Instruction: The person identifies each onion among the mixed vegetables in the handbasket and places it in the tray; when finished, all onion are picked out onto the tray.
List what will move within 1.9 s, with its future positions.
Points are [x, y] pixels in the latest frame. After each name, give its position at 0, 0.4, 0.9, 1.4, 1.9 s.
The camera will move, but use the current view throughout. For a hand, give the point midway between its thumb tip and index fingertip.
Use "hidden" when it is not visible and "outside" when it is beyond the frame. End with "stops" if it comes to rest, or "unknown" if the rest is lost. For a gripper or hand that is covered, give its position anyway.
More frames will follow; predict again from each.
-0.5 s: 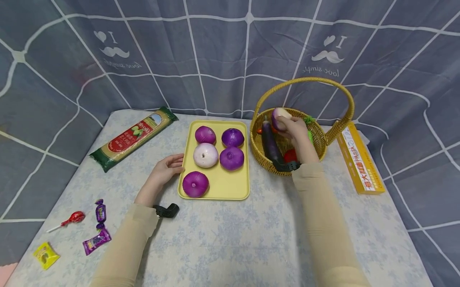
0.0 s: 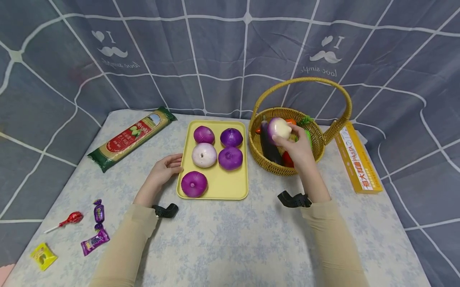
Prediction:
white onion with purple tinge: [279, 130] [249, 156] [231, 180] stops
right hand: [279, 130] [248, 156] [228, 181] stops

